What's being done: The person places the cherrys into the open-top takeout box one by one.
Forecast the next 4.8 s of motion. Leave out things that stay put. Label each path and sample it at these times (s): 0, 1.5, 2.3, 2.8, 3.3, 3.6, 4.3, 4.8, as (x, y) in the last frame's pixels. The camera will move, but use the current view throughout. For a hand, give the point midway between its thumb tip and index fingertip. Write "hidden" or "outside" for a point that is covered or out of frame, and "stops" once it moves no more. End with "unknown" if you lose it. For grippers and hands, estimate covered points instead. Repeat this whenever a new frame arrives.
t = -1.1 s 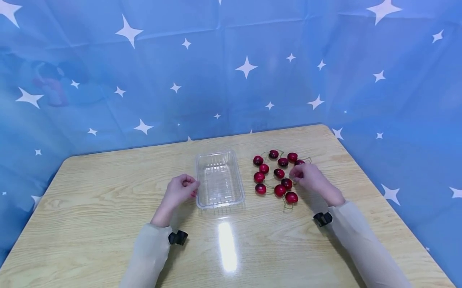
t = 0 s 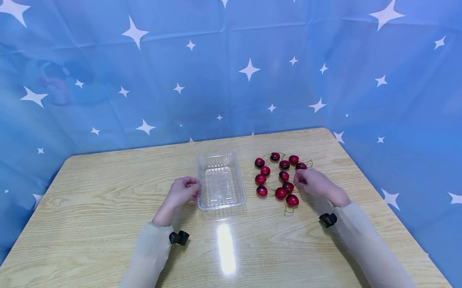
pair of red cherries: (286, 182) (276, 166) (261, 162) (253, 161) (242, 160) (233, 160) (216, 167) (211, 172)
right hand: (303, 184) (294, 172) (279, 168) (270, 166) (260, 165) (250, 164) (233, 170) (227, 173)

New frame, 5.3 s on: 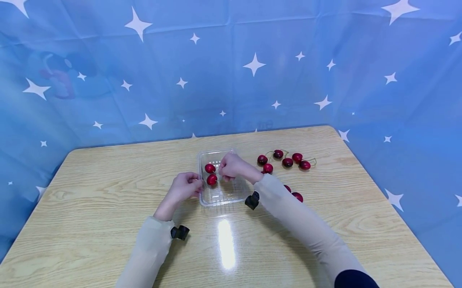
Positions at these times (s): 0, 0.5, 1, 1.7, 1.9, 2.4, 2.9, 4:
right hand: (228, 175) (224, 174) (231, 166) (247, 160) (252, 160) (264, 161) (273, 166) (291, 190)

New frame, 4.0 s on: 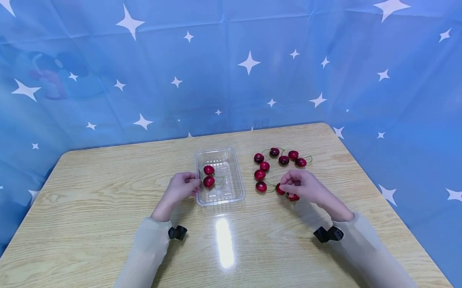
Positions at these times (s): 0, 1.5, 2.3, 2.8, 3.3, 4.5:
pair of red cherries: (287, 193) (288, 191) (288, 189) (286, 183) (283, 177) (263, 162)
right hand: (288, 187) (296, 197) (303, 188) (303, 184) (301, 177) (284, 163)

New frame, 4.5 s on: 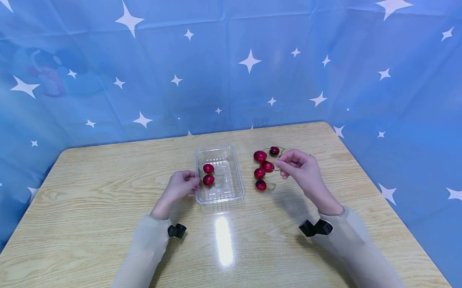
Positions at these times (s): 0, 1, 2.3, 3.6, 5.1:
pair of red cherries: (263, 162) (238, 158) (224, 163) (223, 168) (223, 168)
right hand: (284, 163) (255, 157) (234, 161) (240, 162) (267, 165)

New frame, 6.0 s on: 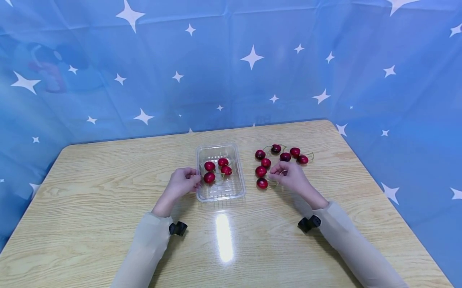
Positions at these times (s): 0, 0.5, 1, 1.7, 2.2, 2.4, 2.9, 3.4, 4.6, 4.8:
pair of red cherries: (261, 178) (261, 178) (261, 178) (261, 176) (259, 171) (259, 167) (255, 162) (251, 159) (226, 162) (220, 169)
right hand: (276, 175) (277, 181) (279, 183) (280, 183) (278, 174) (277, 171) (275, 166) (269, 163) (246, 165) (240, 171)

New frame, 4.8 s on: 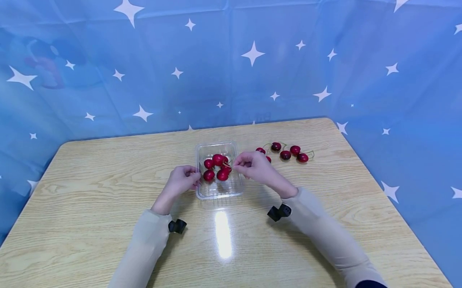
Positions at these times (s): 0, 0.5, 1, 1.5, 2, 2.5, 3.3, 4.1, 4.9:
pair of red cherries: (220, 167) (214, 179) (211, 184) (213, 186) stops
right hand: (240, 169) (231, 178) (228, 183) (226, 183) (229, 176) (239, 167) (253, 159) (269, 153) (288, 146)

